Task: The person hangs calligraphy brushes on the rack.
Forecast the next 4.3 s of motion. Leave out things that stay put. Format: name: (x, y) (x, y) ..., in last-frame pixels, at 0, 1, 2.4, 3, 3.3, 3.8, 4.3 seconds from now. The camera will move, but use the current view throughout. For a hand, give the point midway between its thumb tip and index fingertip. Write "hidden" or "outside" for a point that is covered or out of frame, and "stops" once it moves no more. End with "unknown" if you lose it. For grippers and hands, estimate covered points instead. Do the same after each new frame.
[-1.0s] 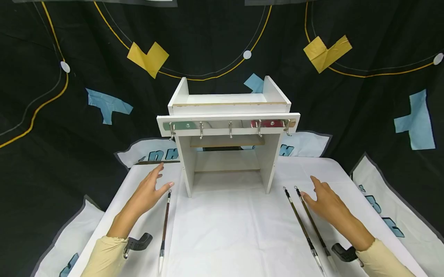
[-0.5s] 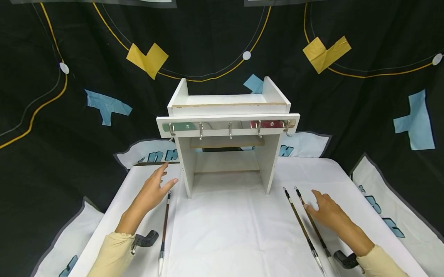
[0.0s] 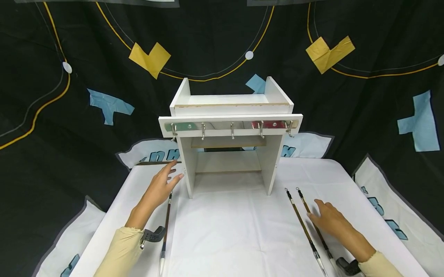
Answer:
brown calligraphy brush with white tip: (316, 226) (316, 226) (315, 226) (315, 225) (317, 225) (325, 217) (326, 196)
right hand: (306, 206) (305, 214) (305, 216) (305, 216) (307, 216) (311, 202) (315, 181)

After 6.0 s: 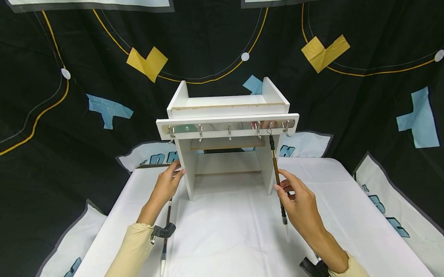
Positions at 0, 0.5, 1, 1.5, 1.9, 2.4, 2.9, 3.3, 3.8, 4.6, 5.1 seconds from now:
brown calligraphy brush with white tip: (280, 187) (272, 189) (271, 189) (271, 189) (268, 188) (266, 187) (263, 184) (260, 180) (258, 176) (257, 172) (256, 172)
right hand: (270, 178) (263, 181) (263, 181) (261, 182) (260, 180) (258, 180) (255, 179) (252, 177) (251, 175) (248, 172) (248, 172)

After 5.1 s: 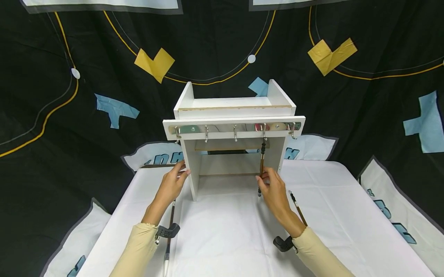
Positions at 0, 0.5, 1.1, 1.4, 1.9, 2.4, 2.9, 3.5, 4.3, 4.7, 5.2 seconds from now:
right hand: (253, 173) (252, 174) (251, 174) (251, 173) (256, 175) (273, 181) (290, 190) (297, 207) (296, 216) stops

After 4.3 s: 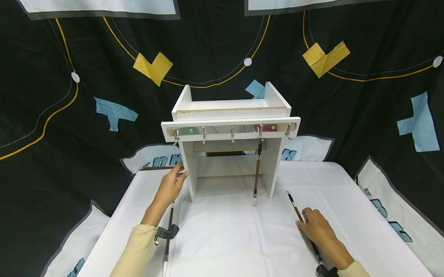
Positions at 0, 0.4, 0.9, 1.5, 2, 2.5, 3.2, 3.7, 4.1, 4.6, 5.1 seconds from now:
brown calligraphy brush with white band: (307, 232) (307, 232) (307, 232) (308, 231) (308, 231) (309, 228) (310, 216) (303, 207) (294, 202) (280, 195) (262, 193)
right hand: (294, 216) (294, 217) (293, 216) (293, 216) (295, 215) (296, 210) (298, 194) (293, 188) (285, 184) (271, 182) (252, 181)

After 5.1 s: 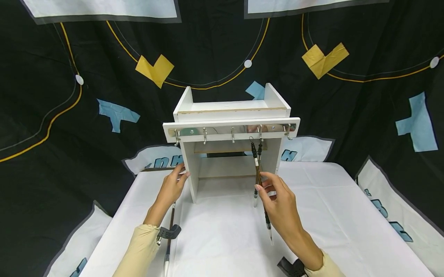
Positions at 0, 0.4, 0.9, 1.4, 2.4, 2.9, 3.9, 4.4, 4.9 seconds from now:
brown calligraphy brush with white band: (262, 192) (255, 191) (252, 191) (250, 192) (246, 190) (241, 184) (236, 177) stops
right hand: (253, 180) (244, 179) (241, 178) (239, 179) (235, 180) (232, 179) (227, 175) stops

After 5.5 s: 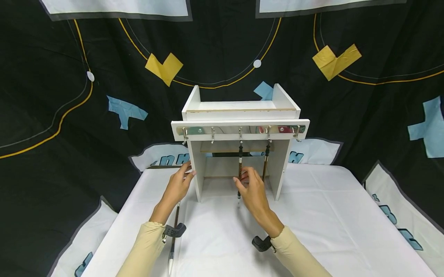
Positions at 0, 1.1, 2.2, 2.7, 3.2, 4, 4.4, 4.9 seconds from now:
left hand: (190, 165) (181, 177) (169, 195) (171, 203) (171, 215) stops
right hand: (232, 174) (278, 167) stops

